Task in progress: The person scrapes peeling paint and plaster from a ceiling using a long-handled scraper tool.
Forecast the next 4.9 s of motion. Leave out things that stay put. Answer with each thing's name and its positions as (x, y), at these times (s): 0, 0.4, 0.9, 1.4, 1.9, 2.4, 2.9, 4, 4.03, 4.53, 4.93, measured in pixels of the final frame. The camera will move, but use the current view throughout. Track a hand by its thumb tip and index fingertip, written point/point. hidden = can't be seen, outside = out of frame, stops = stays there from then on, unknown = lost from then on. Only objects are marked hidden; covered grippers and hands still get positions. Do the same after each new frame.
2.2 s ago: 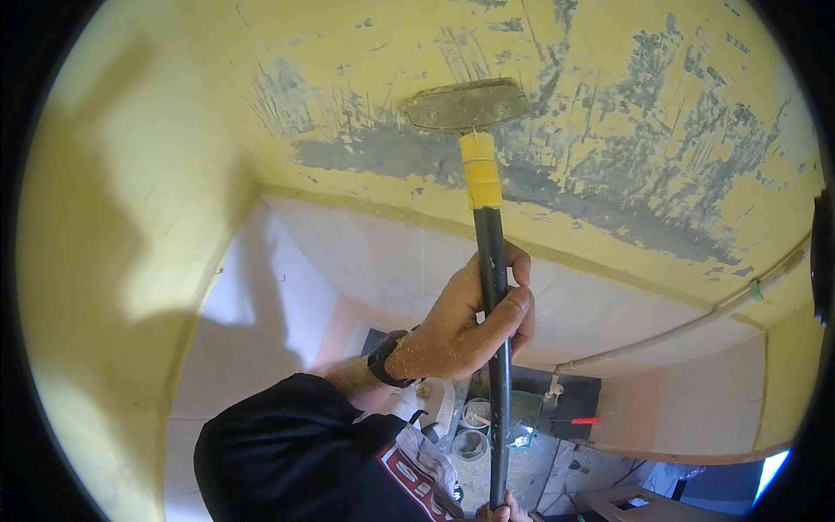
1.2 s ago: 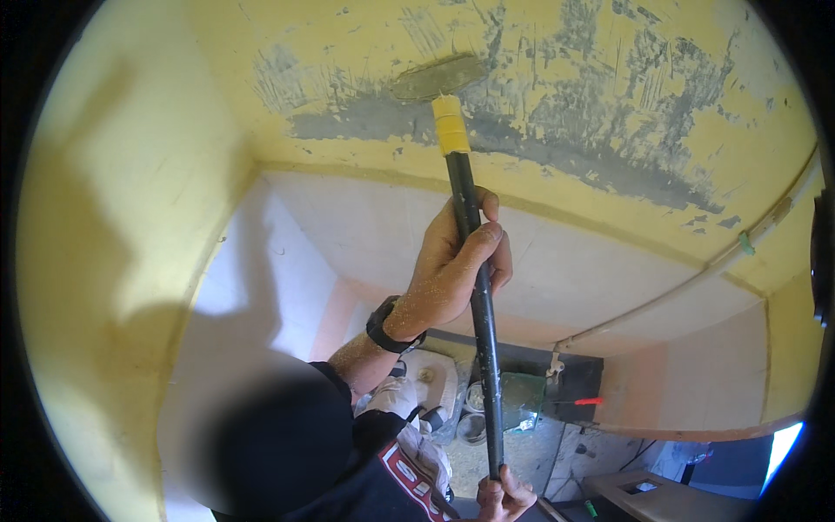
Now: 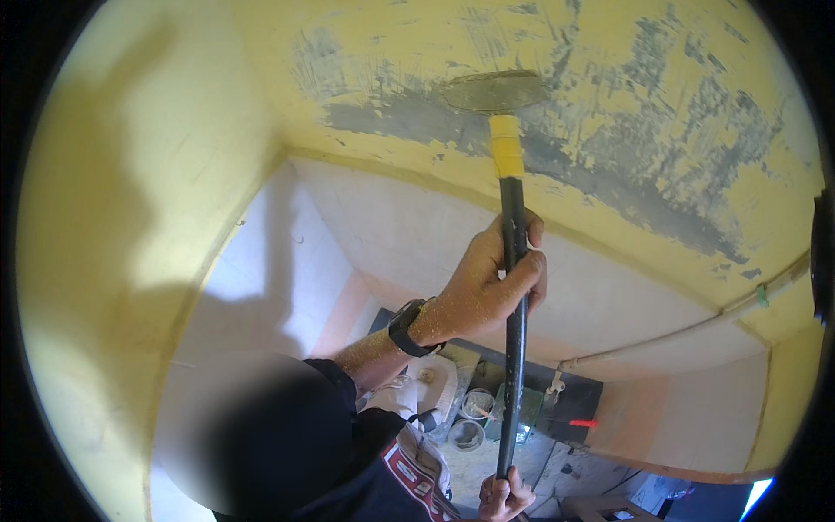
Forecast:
long-handled scraper with black pole and yellow neck: (517, 307) (502, 311) (468, 273) (492, 306) (403, 195) (466, 278) (488, 312) (568, 324) (571, 332) (575, 346) (566, 356)
left hand: (539, 254)/(535, 242) (525, 258)/(522, 244) (483, 207)/(478, 199) (511, 250)/(502, 242) (412, 90)/(412, 86) (478, 204)/(472, 194) (505, 255)/(498, 247) (553, 293)/(519, 251) (554, 310)/(522, 261) (536, 344)/(523, 289) (539, 322)/(521, 272)
right hand: (500, 477)/(500, 467) (482, 468)/(478, 467) (482, 455)/(485, 440) (481, 491)/(493, 479) (458, 418)/(461, 409) (473, 471)/(475, 459) (469, 495)/(482, 492) (530, 492)/(542, 469) (534, 494)/(545, 472) (538, 490)/(548, 471) (520, 497)/(526, 483)

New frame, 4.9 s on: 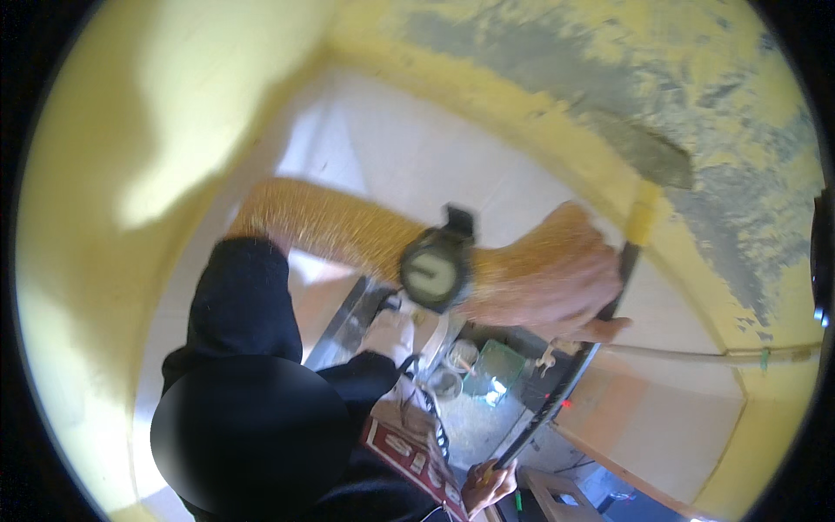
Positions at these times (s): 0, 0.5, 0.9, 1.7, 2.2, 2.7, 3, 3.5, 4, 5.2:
long-handled scraper with black pole and yellow neck: (588, 350) (559, 341) (565, 349) (603, 333) (565, 348) (589, 338) (586, 345) (572, 346) (601, 341) (585, 344)
left hand: (588, 320)/(579, 259) (621, 260)/(622, 289) (638, 274)/(633, 303) (717, 246)/(691, 283) (661, 279)/(639, 306) (707, 257)/(680, 288) (689, 274)/(664, 301) (673, 278)/(647, 309) (714, 267)/(680, 295) (692, 275)/(666, 304)
right hand: (506, 474)/(512, 459) (487, 460)/(473, 462) (482, 455)/(465, 447) (488, 449)/(467, 429) (464, 449)/(448, 433) (473, 445)/(460, 421) (473, 447)/(456, 431) (466, 447)/(451, 430) (486, 448)/(459, 426) (471, 448)/(456, 426)

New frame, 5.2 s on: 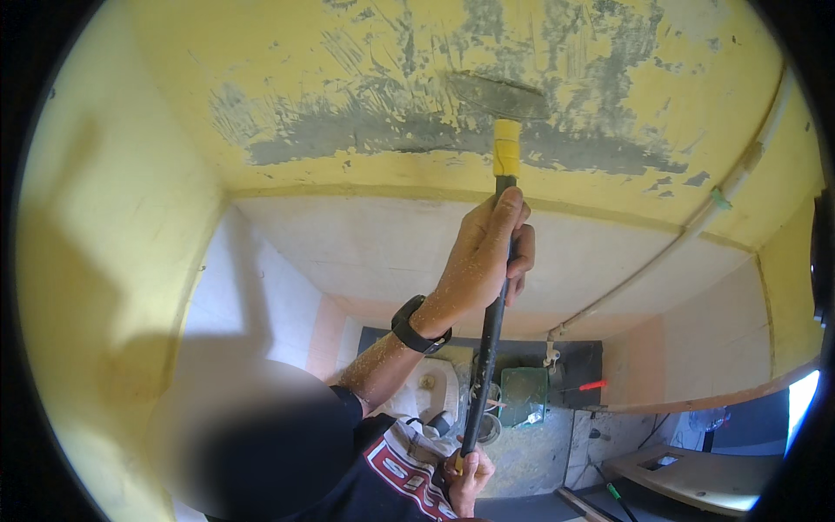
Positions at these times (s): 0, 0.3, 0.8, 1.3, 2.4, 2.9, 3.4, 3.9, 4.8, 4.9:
long-handled scraper with black pole and yellow neck: (496, 307) (498, 295) (500, 303) (535, 293) (542, 285) (556, 266) (544, 262) (550, 264) (580, 255) (582, 248)
left hand: (507, 187)/(518, 227) (512, 163)/(521, 209) (513, 176)/(522, 220) (564, 149)/(565, 200) (560, 141)/(571, 190) (573, 78)/(586, 136) (578, 88)/(584, 146) (580, 77)/(591, 139) (604, 63)/(618, 124) (608, 54)/(620, 116)
right hand: (473, 453)/(456, 442) (474, 447)/(458, 435) (476, 451)/(459, 440) (496, 460)/(480, 439) (508, 463)/(501, 438) (517, 450)/(509, 417) (498, 446)/(488, 420) (506, 455)/(498, 425) (493, 495)/(489, 478) (486, 491)/(481, 475)

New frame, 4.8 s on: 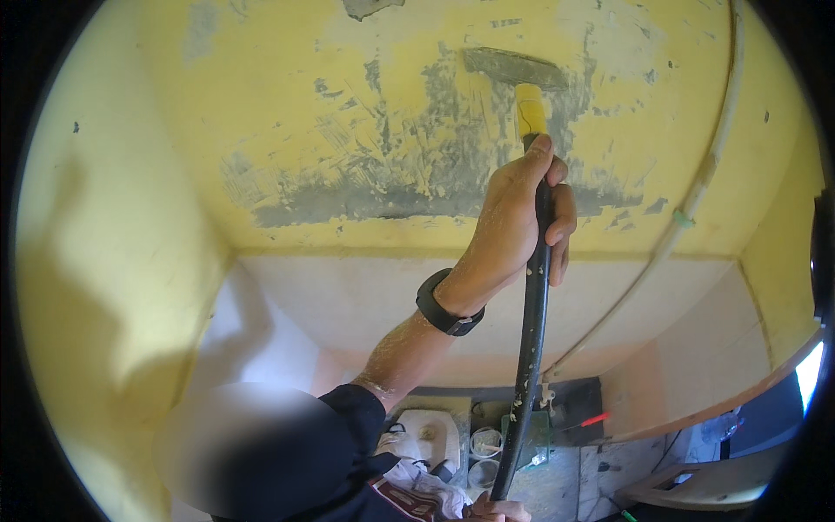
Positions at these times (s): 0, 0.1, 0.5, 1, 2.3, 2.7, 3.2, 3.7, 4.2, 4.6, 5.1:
long-handled scraper with black pole and yellow neck: (536, 294) (538, 287) (538, 291) (545, 273) (536, 289) (540, 291) (530, 304) (532, 272) (528, 287) (533, 282) (533, 277)
left hand: (536, 132)/(554, 180) (539, 123)/(556, 172) (539, 118)/(553, 166) (547, 70)/(561, 120) (534, 109)/(549, 158) (544, 103)/(556, 155) (537, 109)/(548, 158) (540, 73)/(554, 125) (534, 96)/(547, 145) (536, 70)/(550, 121) (539, 62)/(550, 111)
right hand: (489, 520)/(483, 504) (482, 517)/(476, 503) (503, 504)/(488, 503) (510, 502)/(493, 488) (515, 487)/(493, 504) (497, 501)/(481, 521) (507, 504)/(485, 501) (497, 493)/(476, 490) (503, 498)/(481, 495) (506, 497)/(482, 493) (512, 483)/(485, 485)

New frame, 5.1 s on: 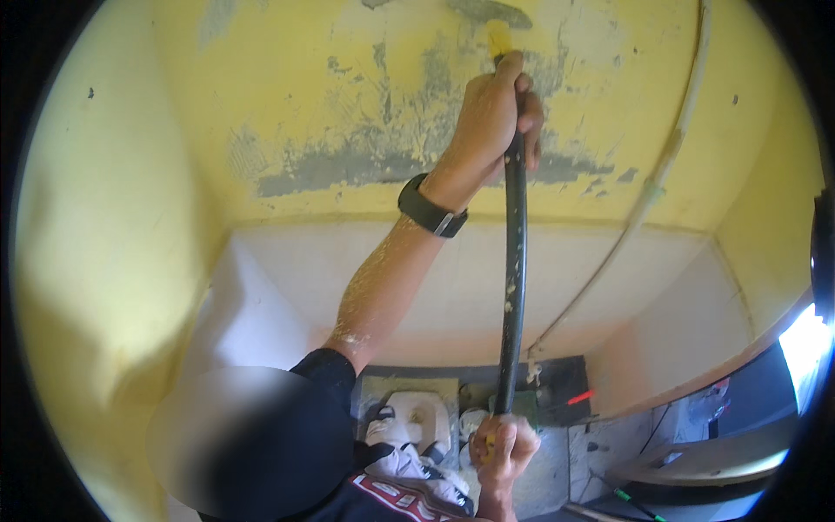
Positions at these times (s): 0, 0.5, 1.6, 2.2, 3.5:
long-handled scraper with black pole and yellow neck: (515, 215) (519, 192) (515, 252) (538, 166) (571, 246)
left hand: (516, 50)/(525, 88) (511, 30)/(520, 69) (510, 129)/(533, 160) (534, 27)/(553, 67) (136, 395)/(119, 339)
right hand: (510, 426)/(484, 434) (512, 407)/(486, 418) (507, 425)/(489, 427) (519, 375)/(499, 381) (551, 436)/(527, 441)

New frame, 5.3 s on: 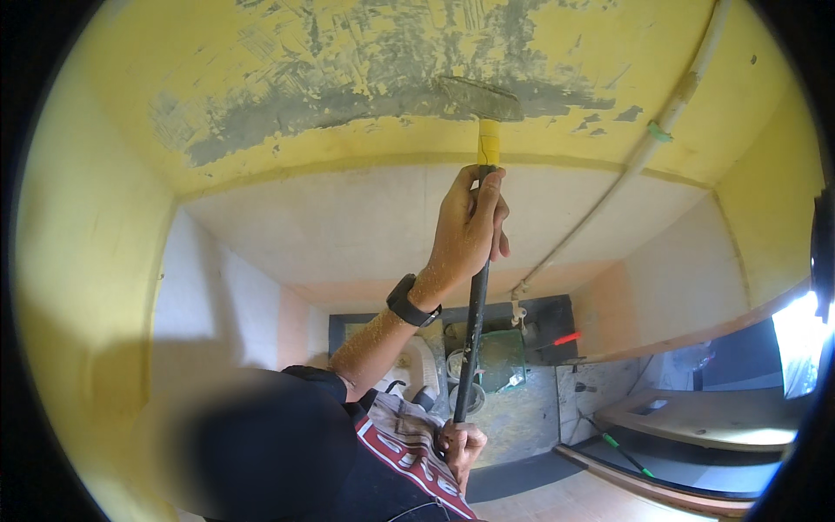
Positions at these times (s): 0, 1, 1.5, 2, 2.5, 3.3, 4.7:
long-handled scraper with black pole and yellow neck: (480, 277) (471, 284) (477, 281) (477, 278) (479, 277) (484, 277) (534, 199)
left hand: (494, 176)/(505, 181) (484, 171)/(497, 172) (490, 171)/(500, 176) (490, 171)/(501, 177) (494, 162)/(509, 173) (498, 158)/(513, 167) (565, 36)/(568, 63)
right hand: (460, 429)/(448, 433) (454, 441)/(442, 442) (461, 440)/(448, 440) (464, 434)/(447, 438) (461, 428)/(447, 434) (467, 436)/(451, 438) (492, 405)/(467, 410)

